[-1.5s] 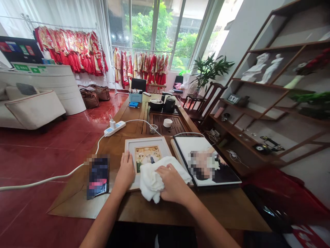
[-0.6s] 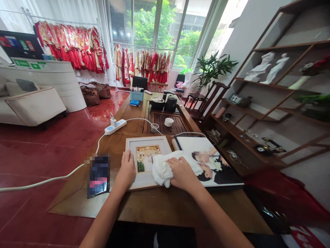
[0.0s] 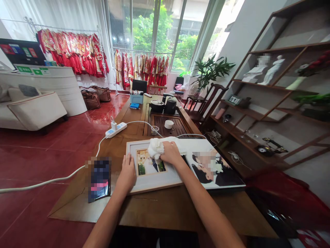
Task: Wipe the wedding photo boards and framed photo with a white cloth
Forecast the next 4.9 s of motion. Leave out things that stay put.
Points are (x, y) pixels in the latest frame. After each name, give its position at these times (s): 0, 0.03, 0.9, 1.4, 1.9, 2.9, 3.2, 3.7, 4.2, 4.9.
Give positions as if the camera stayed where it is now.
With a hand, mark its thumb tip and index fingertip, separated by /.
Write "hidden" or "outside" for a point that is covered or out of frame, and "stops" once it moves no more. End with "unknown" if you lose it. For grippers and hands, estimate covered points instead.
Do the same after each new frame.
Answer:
white cloth: (162, 147) (162, 148) (165, 177) (169, 194) (162, 170) (158, 178) (160, 188) (155, 185) (168, 169) (152, 173)
light wooden framed wedding photo: (152, 163) (152, 163) (152, 165) (153, 176) (155, 178) stops
left hand: (131, 169)/(134, 156) (131, 169)/(134, 156) (131, 170)/(135, 159) (129, 179)/(136, 166) (128, 183)/(136, 168) (128, 183)/(136, 169) (129, 183)/(135, 169) (129, 183)/(136, 168) (129, 183)/(136, 168) (130, 183)/(138, 167)
right hand: (162, 154)/(160, 148) (162, 156)/(160, 150) (167, 193)/(164, 186) (169, 214)/(161, 195) (163, 183)/(156, 169) (159, 192)/(155, 184) (162, 203)/(155, 191) (159, 200)/(151, 186) (168, 182)/(162, 169) (153, 187)/(145, 171)

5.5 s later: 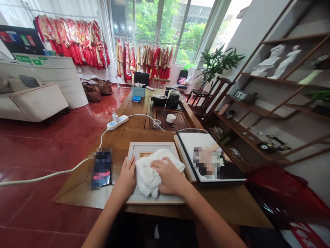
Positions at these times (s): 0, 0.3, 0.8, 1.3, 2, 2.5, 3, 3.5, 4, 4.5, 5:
white cloth: (154, 171) (155, 179) (162, 171) (165, 164) (170, 176) (165, 173) (166, 162) (161, 170) (152, 175) (153, 165) (164, 161)
right hand: (156, 185)/(149, 174) (160, 193)/(155, 185) (164, 184)/(161, 178) (167, 174)/(162, 166) (174, 187)/(172, 181) (167, 186)/(166, 181) (167, 173)/(161, 159) (164, 185)/(155, 167) (155, 190)/(145, 174) (156, 178)/(147, 164) (168, 173)/(161, 161)

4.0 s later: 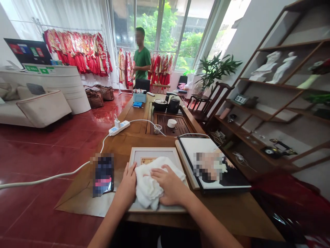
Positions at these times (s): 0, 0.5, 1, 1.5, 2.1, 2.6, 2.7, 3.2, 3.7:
white cloth: (153, 181) (154, 171) (166, 167) (158, 184) (155, 186) (166, 177) (164, 190) (169, 189) (203, 156)
right hand: (157, 197)/(146, 180) (158, 184)/(148, 170) (170, 179)/(162, 167) (164, 198)/(158, 188) (160, 202)/(152, 190) (172, 192)/(164, 181) (170, 206)/(163, 195) (176, 207)/(166, 194) (206, 168)/(199, 151)

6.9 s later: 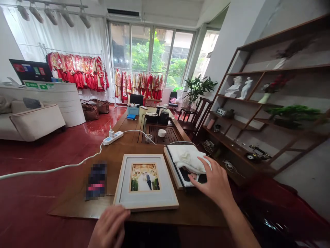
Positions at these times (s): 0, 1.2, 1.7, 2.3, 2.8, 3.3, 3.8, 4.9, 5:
white cloth: (190, 159) (144, 189) (148, 171) (148, 166) (151, 174) (149, 176) (146, 184) (145, 181) (149, 174)
left hand: (121, 224)/(130, 215) (127, 180)/(130, 169) (127, 180)/(130, 170) stops
right hand: (193, 176)/(200, 159) (154, 200)/(144, 189) (151, 182)/(147, 174) (152, 173)/(149, 168) (156, 182)/(152, 177) (150, 187)/(151, 180) (150, 197)/(153, 189) (147, 193)/(148, 185) (152, 185)/(152, 178)

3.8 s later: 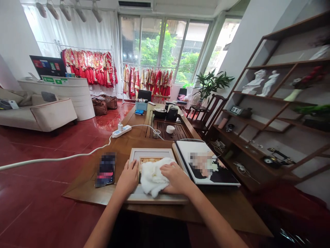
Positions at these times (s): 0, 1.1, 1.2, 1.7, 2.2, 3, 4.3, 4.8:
white cloth: (155, 176) (155, 173) (159, 167) (159, 170) (155, 178) (157, 178) (204, 156) (204, 156)
right hand: (160, 190)/(163, 182) (157, 186)/(158, 178) (162, 178)/(162, 171) (163, 180)/(163, 174) (158, 193)/(159, 185) (164, 187)/(164, 183) unknown

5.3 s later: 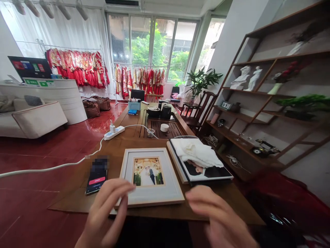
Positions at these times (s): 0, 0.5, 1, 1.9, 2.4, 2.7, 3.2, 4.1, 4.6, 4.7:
light wooden framed wedding photo: (148, 173) (148, 174) (149, 173) (153, 165) (164, 149) (169, 152) (158, 159) (146, 172) (146, 168) (146, 168)
left hand: (121, 204)/(124, 189) (128, 183)/(124, 170) (129, 176)/(123, 166) (124, 166)/(128, 159) (141, 173)/(146, 168) (139, 170)/(142, 165) (131, 169)/(129, 162) (128, 169)/(126, 161) (130, 165)/(128, 160) (131, 166)/(127, 160)
right hand: (197, 228)/(189, 205) (149, 212)/(150, 182) (135, 211)/(138, 180) (145, 186)/(143, 173) (163, 175)/(171, 166) (173, 173)/(178, 168) (178, 183)/(186, 172) (168, 176)/(167, 174) (168, 173)/(169, 174) (169, 173)/(169, 175)

